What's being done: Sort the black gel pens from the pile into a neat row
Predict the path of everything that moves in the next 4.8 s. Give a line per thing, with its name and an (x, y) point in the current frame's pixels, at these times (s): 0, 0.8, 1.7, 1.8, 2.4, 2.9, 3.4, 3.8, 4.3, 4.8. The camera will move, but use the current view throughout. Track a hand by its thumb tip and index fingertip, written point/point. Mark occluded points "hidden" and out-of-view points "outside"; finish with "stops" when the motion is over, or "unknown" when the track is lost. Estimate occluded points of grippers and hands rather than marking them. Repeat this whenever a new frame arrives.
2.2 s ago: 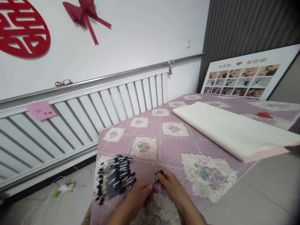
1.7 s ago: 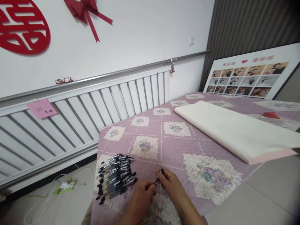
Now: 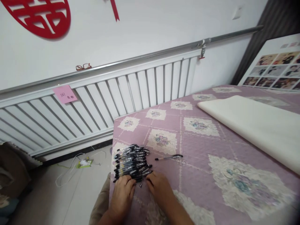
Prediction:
black gel pen: (133, 179) (134, 183) (138, 192) stops
left hand: (132, 184)/(136, 182) (132, 185)/(135, 184) (137, 194)/(140, 193) (137, 194)/(140, 192) (137, 194)/(141, 193) (137, 194)/(142, 190) (137, 193)/(141, 192) stops
right hand: (149, 180)/(146, 181) (141, 188)/(140, 189) (153, 188)/(149, 188) (153, 189)/(149, 189) (151, 193)/(147, 192) (150, 193)/(146, 192) (149, 191)/(146, 192) (148, 192)/(146, 191) (148, 192)/(147, 195) (147, 191)/(148, 195)

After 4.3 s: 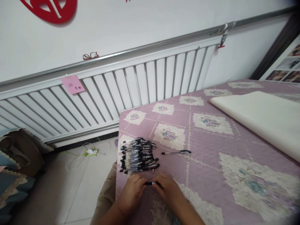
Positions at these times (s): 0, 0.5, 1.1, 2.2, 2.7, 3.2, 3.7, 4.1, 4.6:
clear pen cap with black clip: (154, 166) (154, 166) (154, 166) (154, 166) (154, 166) (154, 166) (154, 166) (154, 167) (165, 172)
right hand: (155, 184)/(154, 187) (154, 183)/(154, 187) (155, 184)/(155, 187) (154, 181)/(153, 185) (153, 183)/(152, 179) (154, 183)/(153, 183) (154, 175)/(155, 179) (157, 169)/(153, 164) (166, 172)/(163, 170)

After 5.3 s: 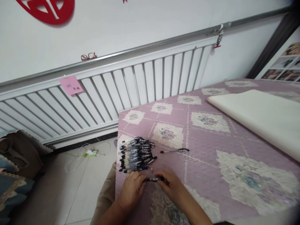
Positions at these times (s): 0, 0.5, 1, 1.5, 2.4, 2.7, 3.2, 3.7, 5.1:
black gel pen: (147, 179) (148, 179) (148, 180) (147, 180) (171, 169) (176, 157) (179, 154) (182, 154) (176, 153)
clear pen cap with black clip: (157, 179) (157, 179) (156, 179) (156, 179) (181, 164) (185, 155) (187, 154) (191, 154) (185, 153)
left hand: (143, 182)/(147, 179) (144, 182)/(146, 176) (142, 180)/(145, 182) (141, 181)/(144, 182) (161, 172)/(163, 174) (169, 160)/(170, 161) (173, 156)/(173, 155) (175, 156)/(176, 155) (120, 156)/(127, 169)
right hand: (159, 180)/(154, 177) (158, 179)/(153, 178) (158, 177)/(153, 178) (157, 178)/(152, 179) (187, 163)/(184, 157) (202, 161)/(198, 157) (191, 165)/(188, 161) (189, 163)/(186, 161) (147, 162)/(149, 178)

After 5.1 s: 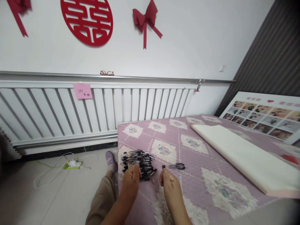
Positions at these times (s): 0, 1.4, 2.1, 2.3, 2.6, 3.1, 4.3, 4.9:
black gel pen: hidden (138, 184) (144, 185) (144, 187) stops
small silver pen tip cone: (153, 181) (155, 180) (154, 186) (154, 187) stops
left hand: (136, 163)/(140, 176) (142, 185)/(144, 185) (144, 186)/(146, 187) (145, 188)/(146, 188) stops
right hand: (163, 168)/(162, 183) (157, 181)/(154, 180) (156, 186)/(154, 185) (155, 187)/(154, 186) (156, 189)/(155, 188) (155, 189)/(154, 188) (155, 189)/(153, 189) (154, 188)/(153, 193)

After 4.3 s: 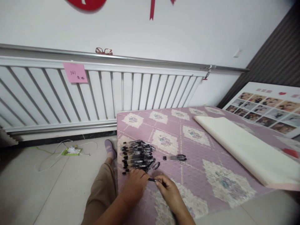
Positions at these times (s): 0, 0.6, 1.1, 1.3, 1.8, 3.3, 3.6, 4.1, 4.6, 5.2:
clear pen cap with black clip: (157, 166) (157, 166) (157, 166) (157, 166) (157, 166) (157, 166) (157, 166) (157, 166) (156, 166) (162, 171)
right hand: (156, 181)/(154, 181) (155, 180)/(154, 183) (155, 180)/(155, 183) (156, 180)/(154, 180) (156, 180)/(155, 183) (156, 180)/(154, 183) (156, 180)/(154, 183) (160, 177)/(157, 176) (157, 170)/(155, 162) (161, 174)/(159, 168)

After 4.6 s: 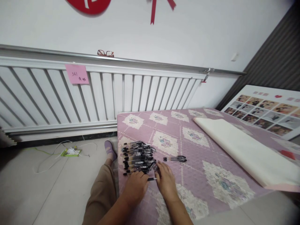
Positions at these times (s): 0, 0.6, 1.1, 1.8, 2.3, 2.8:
clear pen cap with black clip: (157, 167) (162, 172) (164, 179) (160, 181) (161, 178) (159, 180)
right hand: (158, 171)/(156, 163) (162, 175)/(160, 169) (166, 178)/(164, 176) (159, 180)/(157, 178) (162, 178)/(161, 174) (159, 180)/(158, 179)

